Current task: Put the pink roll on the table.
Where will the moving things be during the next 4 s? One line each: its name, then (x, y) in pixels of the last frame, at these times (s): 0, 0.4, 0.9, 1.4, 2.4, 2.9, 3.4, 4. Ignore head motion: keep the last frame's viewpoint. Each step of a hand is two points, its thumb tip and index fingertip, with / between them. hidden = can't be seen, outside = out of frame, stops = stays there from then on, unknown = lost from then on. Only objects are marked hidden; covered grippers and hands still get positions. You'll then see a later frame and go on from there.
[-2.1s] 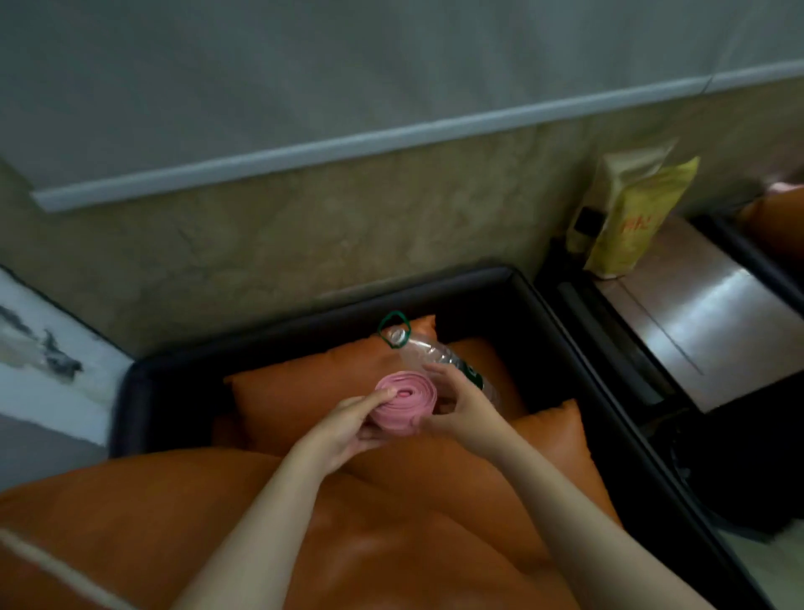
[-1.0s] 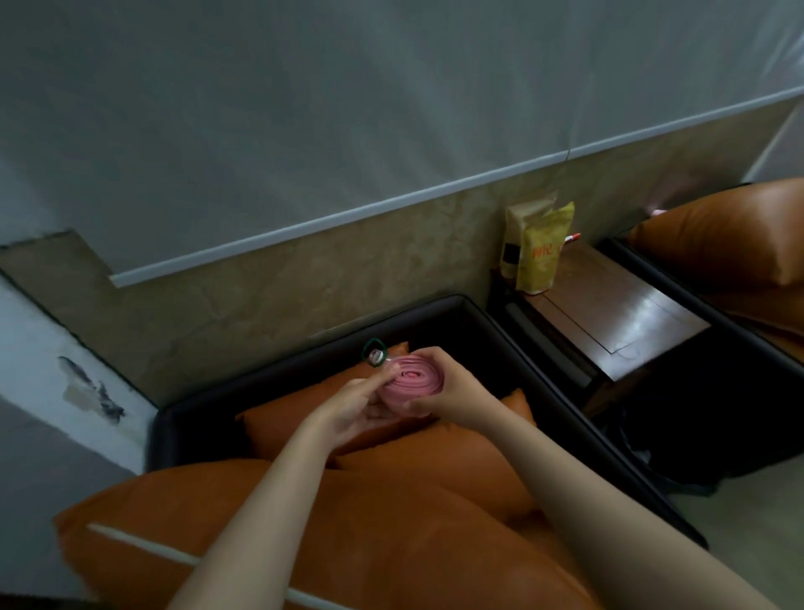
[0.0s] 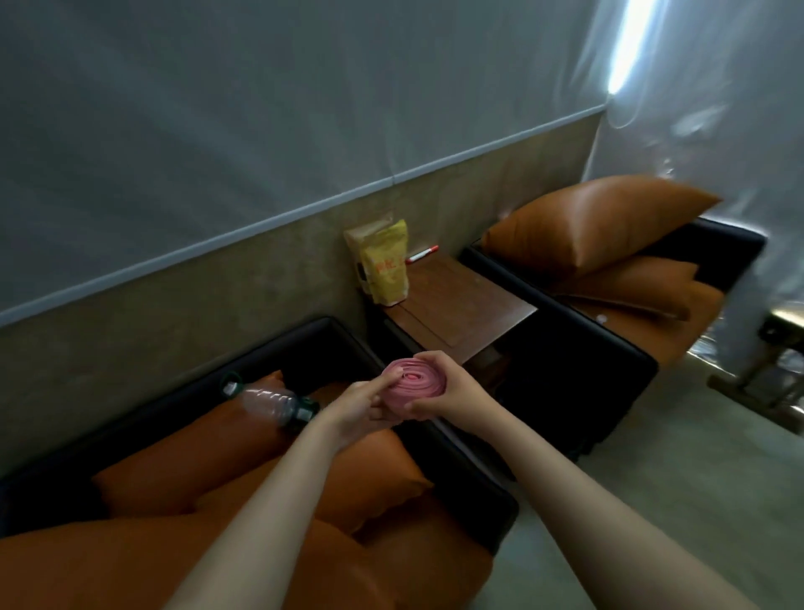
pink fabric roll: (412, 386) (586, 358) (594, 281) (642, 260) (521, 235) (459, 241) (439, 265) (424, 267)
left hand: (403, 374)/(412, 385) (575, 343)/(578, 357) (587, 285)/(583, 285) (631, 256)/(633, 270) (511, 238)/(511, 248) (458, 242)/(457, 242) (439, 269)/(432, 268) (430, 277)/(419, 281)
right hand: (405, 408)/(412, 359) (583, 377)/(601, 338) (594, 284)/(600, 275) (646, 274)/(650, 253) (526, 236)/(525, 228) (463, 247)/(465, 244) (450, 272)/(446, 265) (434, 273)/(431, 263)

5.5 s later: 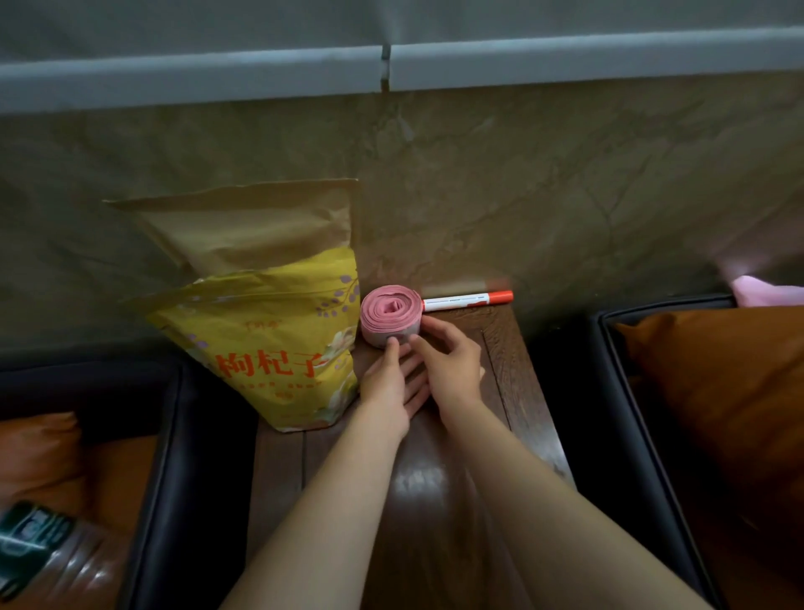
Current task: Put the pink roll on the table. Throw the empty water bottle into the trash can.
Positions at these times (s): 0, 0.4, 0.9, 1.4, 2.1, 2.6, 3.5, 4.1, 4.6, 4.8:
left hand: (396, 336)/(417, 338) (410, 374)/(411, 362) (457, 490)/(455, 474) (552, 566)/(554, 543) unknown
right hand: (405, 333)/(411, 313) (421, 381)/(425, 352) (482, 498)/(486, 456) (620, 573)/(608, 474) unknown

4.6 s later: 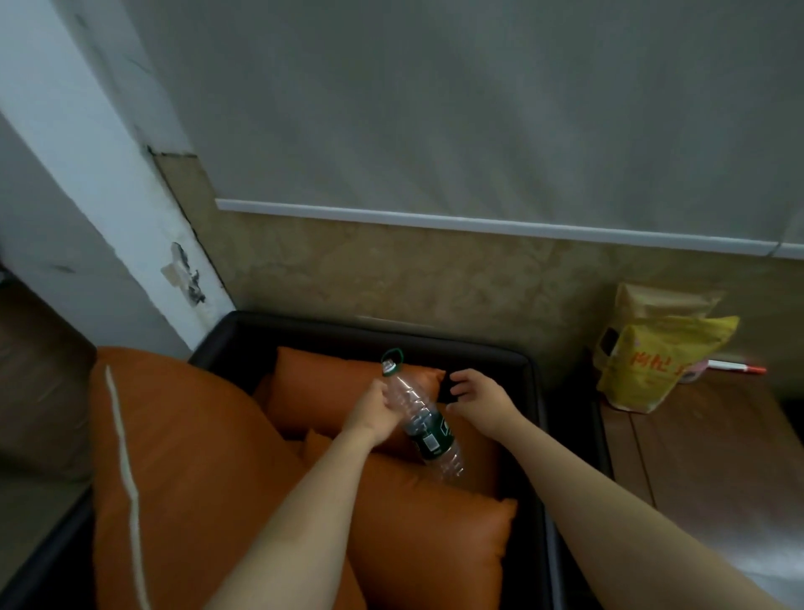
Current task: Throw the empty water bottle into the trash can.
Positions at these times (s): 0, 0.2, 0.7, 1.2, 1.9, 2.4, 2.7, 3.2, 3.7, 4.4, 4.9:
clear plastic bottle with green label: (423, 423) (423, 423) (423, 423) (425, 419) (456, 409) (565, 510) (655, 569) outside outside outside outside
left hand: (408, 408)/(390, 391) (415, 406)/(397, 391) (417, 389)/(382, 387) (419, 381)/(393, 384) (464, 362)/(450, 353) (592, 421)/(583, 408) (717, 548)/(653, 478) outside unknown
right hand: (448, 409)/(450, 379) (446, 399)/(451, 372) (429, 390)/(437, 372) (443, 383)/(451, 366) (465, 395)/(480, 369) (540, 471)/(574, 424) (664, 517)/(709, 480) outside unknown

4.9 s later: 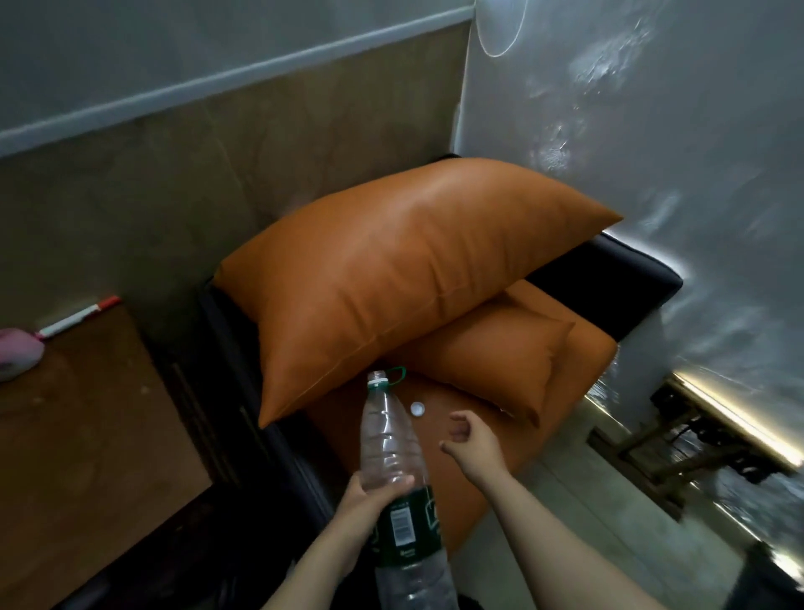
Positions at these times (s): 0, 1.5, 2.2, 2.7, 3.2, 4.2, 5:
clear plastic bottle with green label: (401, 507) (405, 475) (423, 488) (382, 556) outside hidden hidden
white bottle cap: (417, 409) (413, 423) (446, 414) (452, 413) (488, 389) hidden hidden
left hand: (417, 484)/(393, 474) (415, 451)/(388, 451) (444, 466)/(408, 455) (424, 541)/(377, 470) outside/(251, 537) unknown
right hand: (440, 447)/(448, 420) (419, 424)/(412, 412) (440, 420)/(441, 404) (442, 421)/(461, 397) (459, 408)/(513, 358) unknown

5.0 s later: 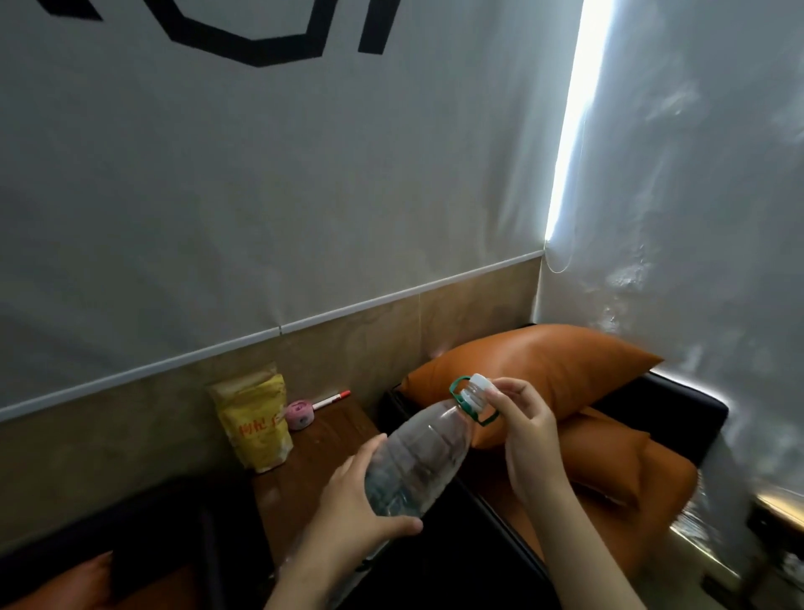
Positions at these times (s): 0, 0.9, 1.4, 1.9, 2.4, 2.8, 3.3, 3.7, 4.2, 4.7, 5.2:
clear plastic bottle with green label: (396, 488) (394, 477) (410, 484) (407, 478) (404, 476) (408, 482) (410, 487) (418, 497) (422, 508) (428, 515) (428, 507)
white bottle cap: (480, 385) (497, 390) (503, 381) (498, 375) (497, 369) (495, 376) (498, 376) (506, 382) (507, 384) (507, 378) (517, 377)
left hand: (423, 527)/(389, 430) (431, 508)/(398, 411) (441, 513)/(414, 419) (436, 506)/(414, 420) (433, 501)/(409, 415) (436, 510)/(409, 420) (444, 512)/(413, 419) (451, 522)/(427, 431) (454, 528)/(437, 442) (455, 527)/(445, 452) (460, 514)/(439, 439)
right hand: (485, 390)/(490, 388) (499, 394)/(498, 390) (508, 386)/(506, 381) (505, 381)/(500, 372) (504, 375)/(499, 362) (503, 383)/(498, 372) (512, 377)/(506, 367) (508, 384)/(510, 377) (516, 390)/(512, 374) (515, 380)/(495, 363) (529, 383)/(539, 379)

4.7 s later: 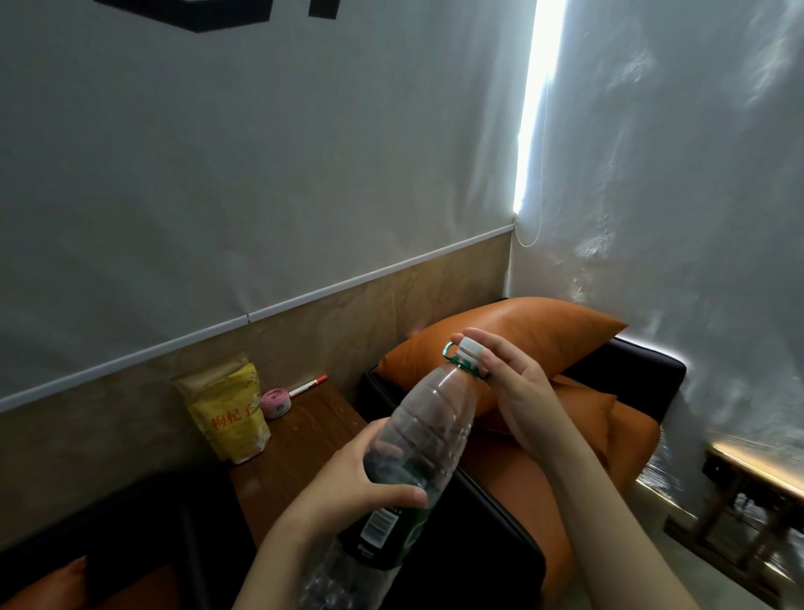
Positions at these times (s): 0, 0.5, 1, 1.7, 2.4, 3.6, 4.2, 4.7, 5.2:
clear plastic bottle with green label: (400, 488) (399, 480) (407, 482) (410, 470) (421, 478) (412, 467) (421, 467) (432, 508) (505, 508)
white bottle cap: (471, 348) (481, 346) (489, 348) (490, 350) (496, 340) (489, 357) (484, 377) (468, 408) (459, 417)
left hand: (425, 496)/(415, 426) (429, 484)/(408, 413) (430, 485)/(419, 419) (444, 477)/(415, 404) (450, 473)/(432, 416) (438, 482)/(418, 412) (442, 441)/(424, 400) (439, 396)/(450, 407) (444, 423)/(451, 432)
right hand: (479, 350)/(460, 334) (491, 351)/(503, 347) (494, 340)/(479, 332) (494, 348)/(487, 338) (504, 331)/(485, 323) (486, 351)/(489, 337) (470, 380)/(474, 366) (455, 417)/(453, 396) (467, 420)/(468, 398)

